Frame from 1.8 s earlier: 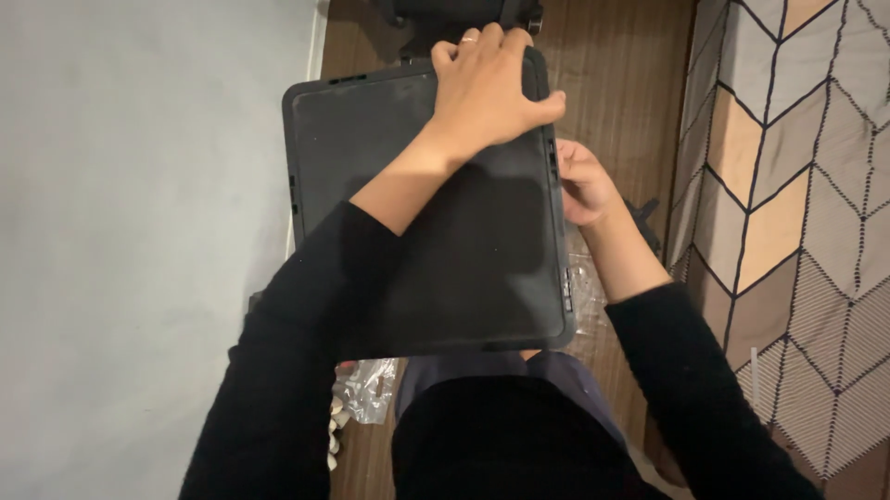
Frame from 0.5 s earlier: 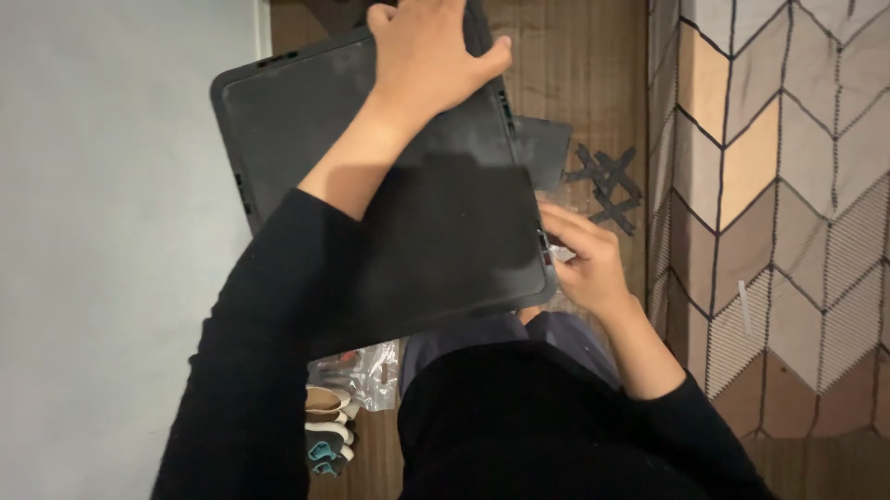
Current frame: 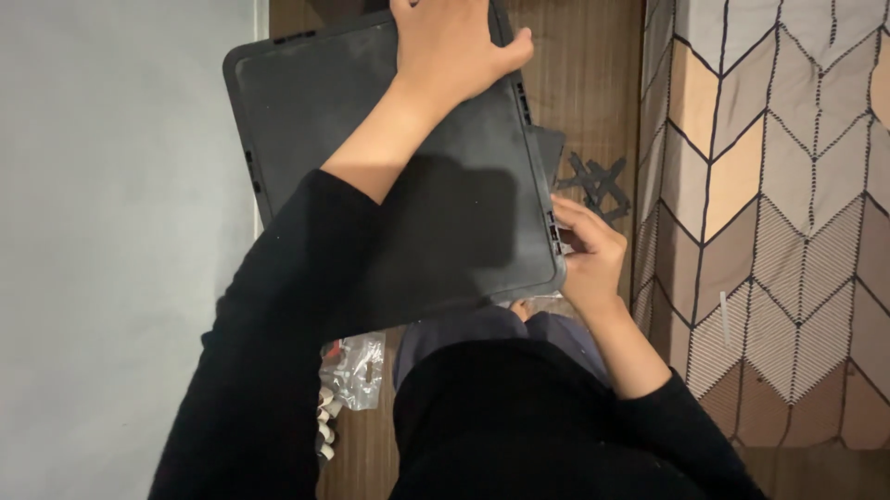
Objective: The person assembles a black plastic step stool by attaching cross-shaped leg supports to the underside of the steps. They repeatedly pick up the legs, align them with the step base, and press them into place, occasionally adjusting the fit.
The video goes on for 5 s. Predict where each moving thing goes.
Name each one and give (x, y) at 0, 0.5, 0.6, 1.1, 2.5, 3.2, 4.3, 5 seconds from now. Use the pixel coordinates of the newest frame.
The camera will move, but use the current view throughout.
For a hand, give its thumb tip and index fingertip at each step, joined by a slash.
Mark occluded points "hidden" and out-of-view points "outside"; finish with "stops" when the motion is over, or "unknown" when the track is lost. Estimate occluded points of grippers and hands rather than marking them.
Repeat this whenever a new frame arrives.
black plastic tiered stool frame: (396, 174) (382, 171) (379, 171) (413, 187) (416, 209) (424, 127) (367, 152) (240, 262)
right hand: (530, 236)/(552, 198) (595, 185)/(618, 132) (533, 176)/(550, 133) outside (266, 32)/outside (248, 176)/(260, 140) (624, 165)/(618, 164) (600, 284)/(606, 266)

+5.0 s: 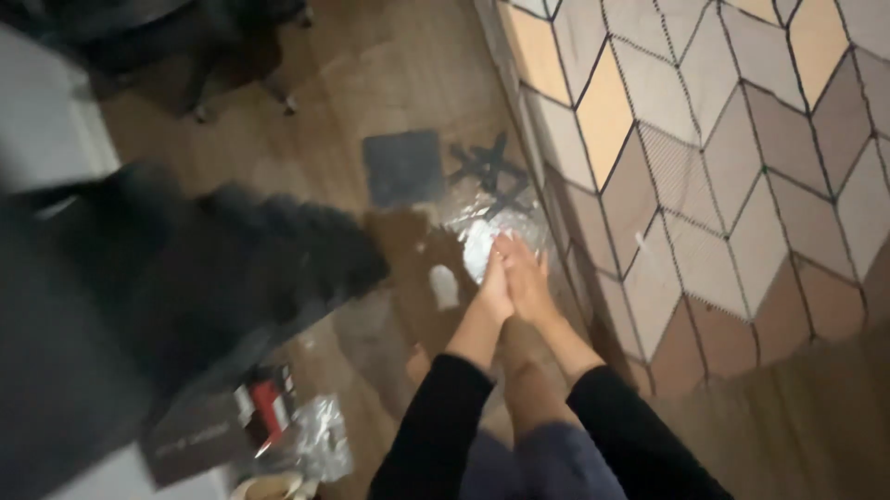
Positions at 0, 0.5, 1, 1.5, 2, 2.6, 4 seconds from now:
black cross-shaped support: (495, 158) (495, 158) (495, 158) (473, 178) outside outside outside
left hand: (495, 240)/(517, 237) (458, 258)/(452, 259) (444, 230)/(442, 229) (446, 209)/(448, 211) (175, 22)/(214, 57) outside/(39, 2) outside
right hand: (500, 256)/(504, 235) (524, 219)/(528, 213) (513, 218)/(515, 207) (494, 218)/(504, 204) outside outside outside

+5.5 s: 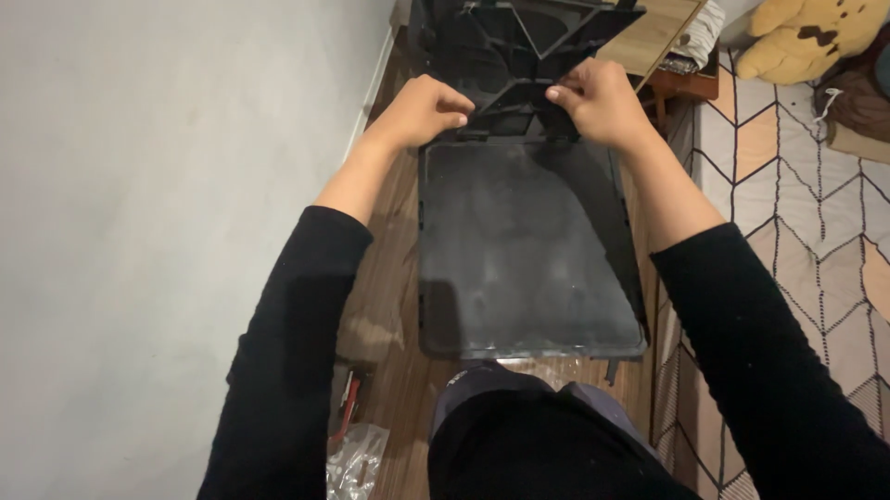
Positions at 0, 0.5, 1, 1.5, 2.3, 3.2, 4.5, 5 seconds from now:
black cross-shaped support: (537, 76) (536, 82) (529, 80) (531, 91) (404, 111) stops
black cross-shaped support: (612, 371) (612, 371) (612, 371) (612, 371) (612, 371) (612, 371) (670, 267) outside
left hand: (463, 119)/(470, 105) (469, 129)/(473, 116) (464, 131)/(466, 119) (460, 129)/(462, 125) (507, 142)/(487, 98) (588, 328)/(585, 319) (622, 300)/(615, 298) (773, 220)/(776, 215)
right hand: (551, 92)/(563, 86) (547, 99)/(555, 91) (563, 142)/(570, 125) (567, 140)/(571, 131) (633, 120)/(641, 96) (619, 356)/(620, 354) (633, 313)/(631, 303) outside/(880, 226)

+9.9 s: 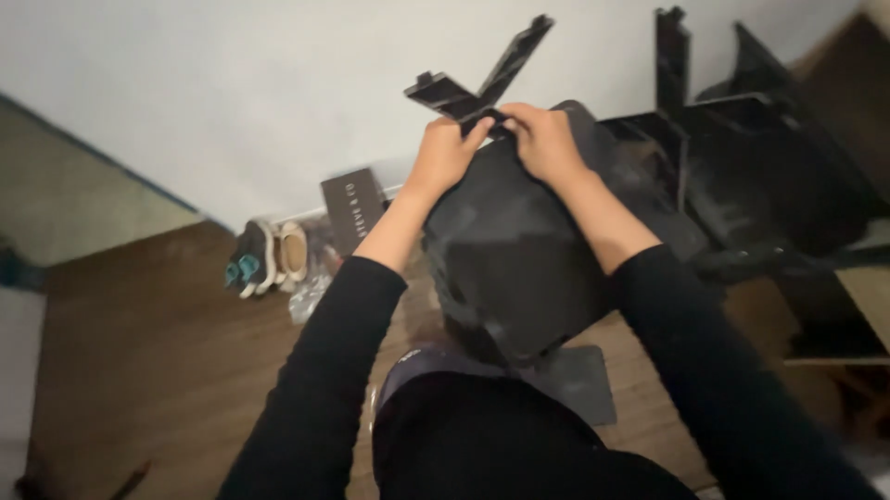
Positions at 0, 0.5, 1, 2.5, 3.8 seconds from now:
black cross-shaped support: (480, 111) (489, 142) (725, 89) stops
black cross-shaped support: (595, 447) (595, 447) (595, 447) (595, 447) outside
left hand: (489, 120)/(484, 117) (497, 157)/(483, 143) (711, 380)/(749, 366) (600, 435)/(601, 423) outside
right hand: (510, 120)/(503, 107) (521, 131)/(519, 110) (783, 361)/(787, 340) (635, 453)/(639, 461) outside

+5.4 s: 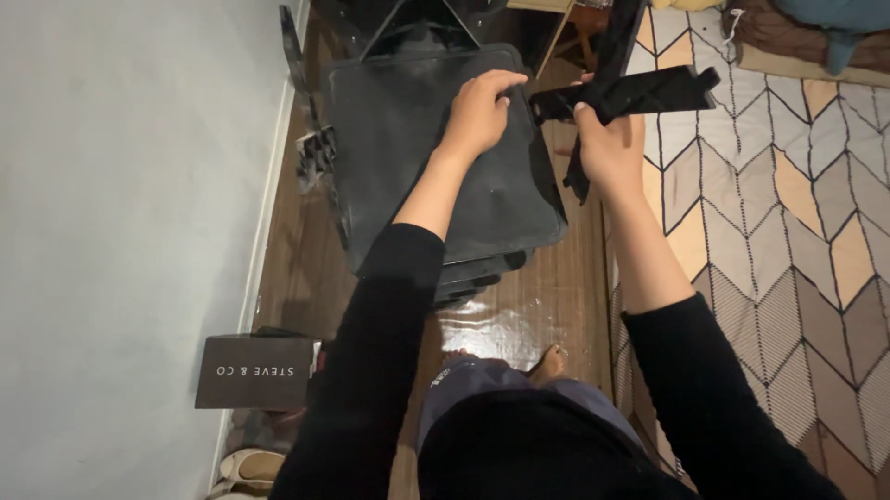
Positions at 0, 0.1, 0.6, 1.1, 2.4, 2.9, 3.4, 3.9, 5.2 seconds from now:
black cross-shaped support: (606, 94) (607, 99) (601, 111) (601, 128) (578, 121) hidden hidden hidden (380, 152)
black square plastic panel: (553, 207) (553, 207) (553, 207) (553, 207) (553, 207) (553, 207) (553, 207) (487, 170) (611, 109)
left hand: (505, 98)/(524, 74) (507, 104)/(527, 86) (513, 114)/(540, 99) unknown
right hand: (581, 105)/(586, 79) (582, 107)/(585, 83) (572, 125)/(576, 98) (571, 135)/(573, 119) (561, 154)/(596, 115) (607, 264)/(602, 251) (513, 264)/(512, 260) (488, 242)/(492, 237) (692, 150)/(679, 127)

